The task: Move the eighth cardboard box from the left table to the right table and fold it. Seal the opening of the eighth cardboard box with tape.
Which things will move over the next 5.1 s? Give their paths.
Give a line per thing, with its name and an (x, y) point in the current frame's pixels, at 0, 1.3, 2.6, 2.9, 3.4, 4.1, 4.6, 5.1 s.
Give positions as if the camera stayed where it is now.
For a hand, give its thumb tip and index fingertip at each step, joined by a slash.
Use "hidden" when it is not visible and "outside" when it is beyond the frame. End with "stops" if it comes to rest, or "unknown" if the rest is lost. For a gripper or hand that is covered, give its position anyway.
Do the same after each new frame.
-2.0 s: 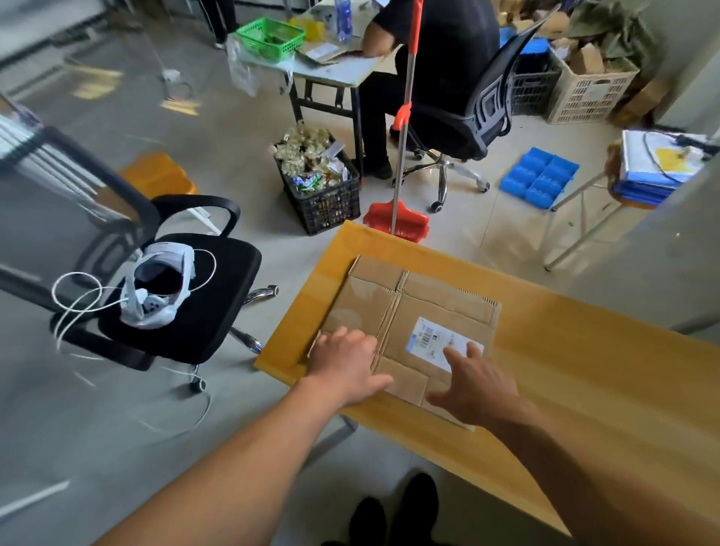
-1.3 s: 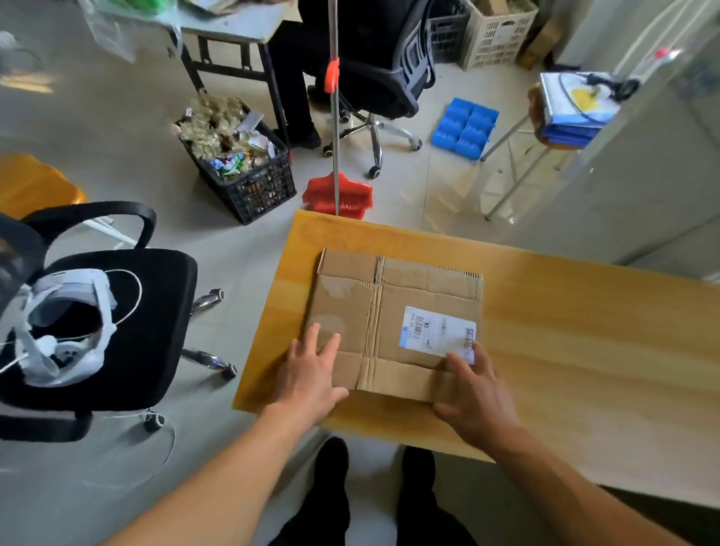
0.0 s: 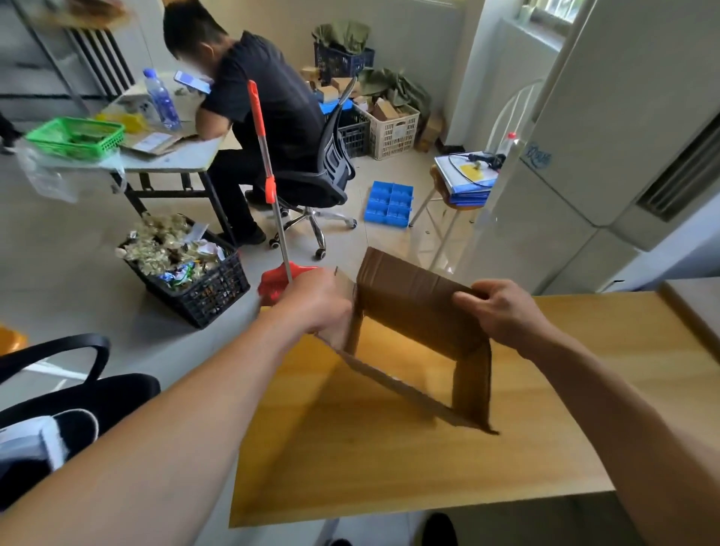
small brown cardboard box: (411, 338) (427, 360) outside outside outside outside outside outside
left hand: (339, 301)/(334, 301) (389, 317)/(385, 302) outside outside outside outside outside outside
right hand: (452, 292)/(455, 303) (481, 350)/(488, 328) outside outside outside outside outside outside

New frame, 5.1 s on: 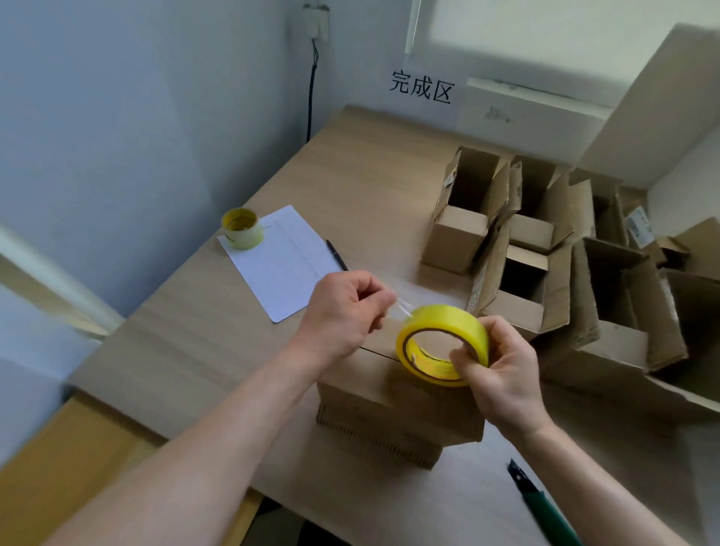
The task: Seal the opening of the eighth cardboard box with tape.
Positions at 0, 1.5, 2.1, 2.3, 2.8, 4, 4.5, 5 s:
small brown cardboard box: (394, 394) (394, 394) (400, 377) (406, 376) (408, 378) (424, 380) (390, 361) (417, 376)
yellow tape roll: (442, 344) (402, 336) (484, 352) (503, 368) (515, 391) (511, 416) (470, 429) (385, 486)
left hand: (390, 295)/(384, 309) (322, 326)/(329, 333) (352, 318)/(358, 305) (356, 318)/(362, 305) (355, 317)/(363, 304) (413, 344)/(391, 307) (362, 313)/(353, 287) (420, 330)/(414, 301)
right hand: (445, 352)/(457, 339) (414, 340)/(416, 315) (476, 324)/(487, 342) (479, 340)/(495, 355) (483, 355)/(503, 372) (475, 378)/(479, 391) (444, 387)/(453, 360) (415, 380)/(450, 377)

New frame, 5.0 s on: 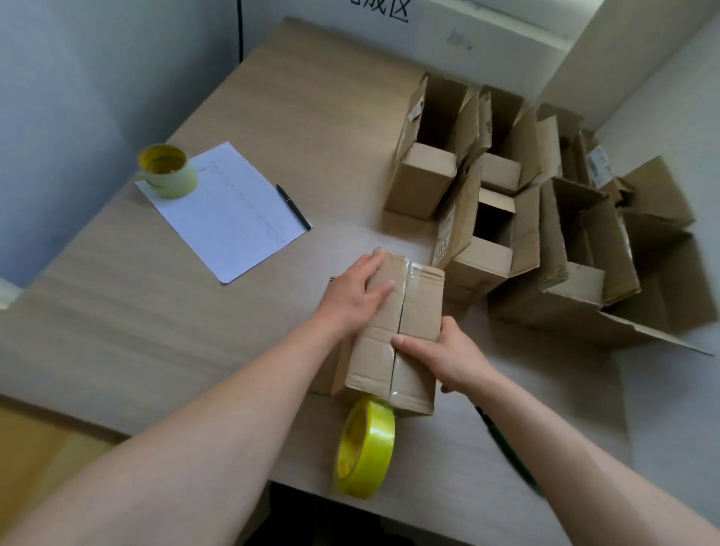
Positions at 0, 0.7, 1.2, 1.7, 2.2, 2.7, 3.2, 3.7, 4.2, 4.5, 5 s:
small brown cardboard box: (391, 332) (386, 319) (385, 319) (385, 319) (385, 319) (385, 319) (385, 319) (396, 312) (407, 308) stops
yellow tape roll: (366, 447) (360, 452) (358, 437) (358, 438) (364, 459) (371, 484) (450, 522) (478, 469) (459, 459) (442, 483) (512, 420)
green utility knife: (509, 450) (509, 450) (501, 420) (468, 446) (422, 425) (492, 441) (527, 467) stops
left hand: (392, 284)/(384, 252) (376, 415)/(376, 407) (365, 390)/(364, 411) (371, 391)/(367, 418) (376, 394)/(375, 431) (384, 440)/(397, 442) (454, 485)/(463, 442) (389, 375)/(391, 336) (432, 409)/(424, 344) (421, 433)/(425, 435) (402, 387)/(404, 393)
right hand: (391, 337)/(424, 330) (392, 317)/(424, 312) (485, 411)/(499, 396) (453, 474)/(448, 424) (413, 437)/(402, 402) (475, 441)/(480, 403) (439, 475)/(431, 467) (468, 426)/(471, 438) (430, 420)/(434, 426) (407, 442)/(409, 448) (490, 417)/(491, 360)

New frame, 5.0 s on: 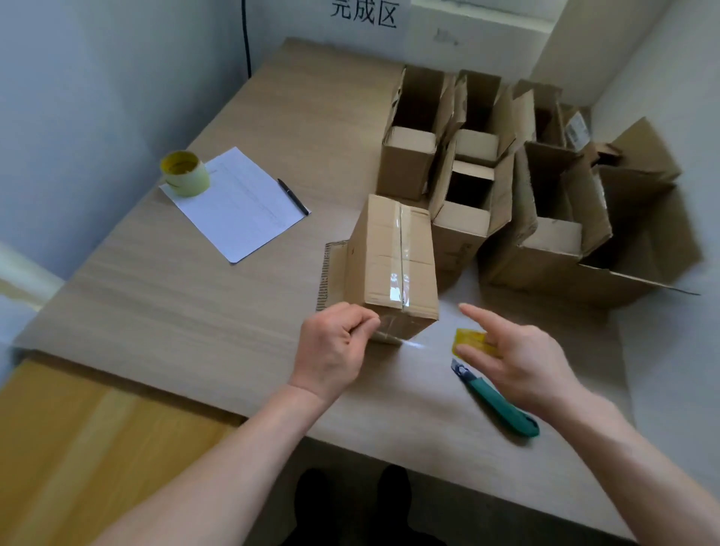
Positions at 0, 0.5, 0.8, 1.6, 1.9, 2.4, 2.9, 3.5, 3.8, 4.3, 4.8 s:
yellow tape roll: (477, 347) (456, 322) (430, 314) (435, 315) (445, 325) (458, 299) (464, 281) stops
green utility knife: (497, 401) (497, 401) (497, 401) (497, 401) (497, 401) (497, 401) (497, 401) (484, 393) (456, 349) (446, 344) (486, 362)
left hand: (372, 318)/(375, 324) (360, 301)/(362, 305) (347, 295)/(341, 295) (402, 312)/(397, 276) (393, 330)/(400, 281) (420, 335)/(454, 273) (444, 309)/(452, 282) (441, 301)/(442, 284) (441, 302)/(443, 286) (445, 300)/(445, 284) (441, 298)/(432, 286)
right hand: (456, 346)/(457, 297) (434, 323)/(435, 283) (413, 319)/(413, 293) (413, 332)/(410, 283) (448, 349)/(438, 328) (446, 316)/(449, 304) (450, 303)/(463, 298) (481, 412)/(481, 397) (448, 368)/(448, 347) (443, 361)/(441, 344) (434, 300)/(447, 254)

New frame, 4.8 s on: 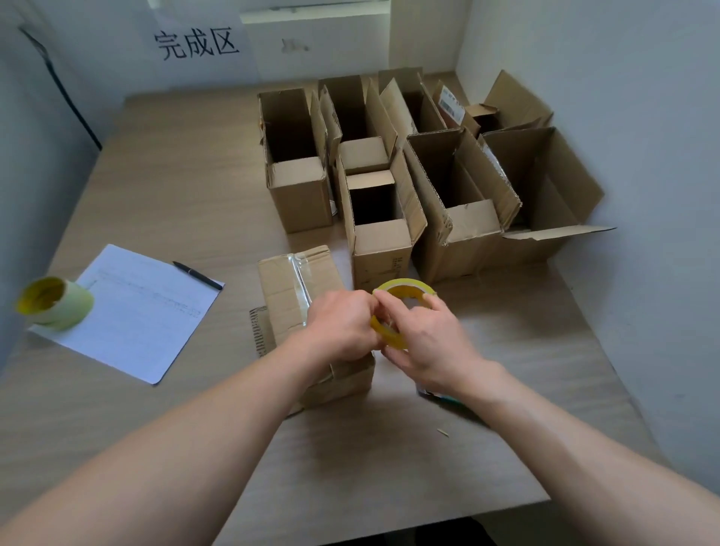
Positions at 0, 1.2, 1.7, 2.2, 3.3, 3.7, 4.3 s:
small brown cardboard box: (313, 324) (290, 334) (297, 330) (303, 349) (285, 295) stops
yellow tape roll: (404, 312) (393, 301) (360, 327) (390, 345) (401, 369) (389, 409) (369, 324)
left hand: (391, 335)/(376, 327) (353, 331)/(356, 314) (291, 354)/(257, 339) (297, 349)/(267, 325) (385, 350)/(366, 323) (361, 376)/(360, 380) (278, 375)/(286, 381)
right hand: (384, 341)/(377, 288) (395, 306)/(393, 314) (362, 326)/(356, 324) (396, 327)/(390, 324) (378, 346)/(377, 351) (370, 386)/(350, 392) (357, 342)/(330, 301)

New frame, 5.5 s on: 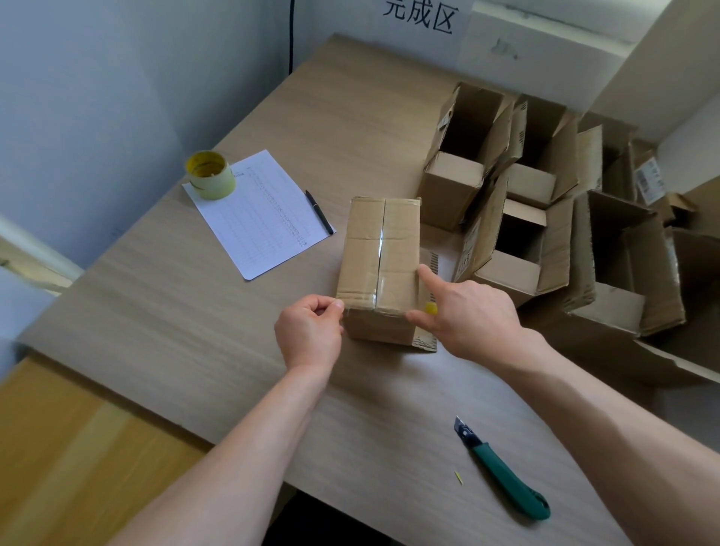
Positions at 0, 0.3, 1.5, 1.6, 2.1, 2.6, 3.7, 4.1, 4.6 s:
small brown cardboard box: (382, 268) (393, 271) (391, 282) (390, 281) (382, 287) (383, 296) (379, 302) stops
yellow tape roll: (436, 311) (445, 318) (447, 342) (447, 341) (442, 351) (476, 334) (465, 326) stops
green utility knife: (504, 472) (504, 472) (504, 472) (504, 472) (504, 472) (504, 472) (463, 421) (444, 403) hidden
left hand: (335, 303)/(341, 310) (358, 296)/(353, 301) (422, 345)/(386, 308) (418, 325)/(389, 307) (391, 341)/(403, 298) (423, 370)/(464, 304) (441, 350)/(442, 331) stops
right hand: (406, 303)/(422, 265) (416, 309)/(428, 262) (408, 358)/(428, 311) (410, 357)/(426, 306) (425, 363)/(432, 311) (456, 353)/(465, 351) (451, 433)/(450, 411) (434, 412)/(437, 390) (441, 357)/(466, 310)

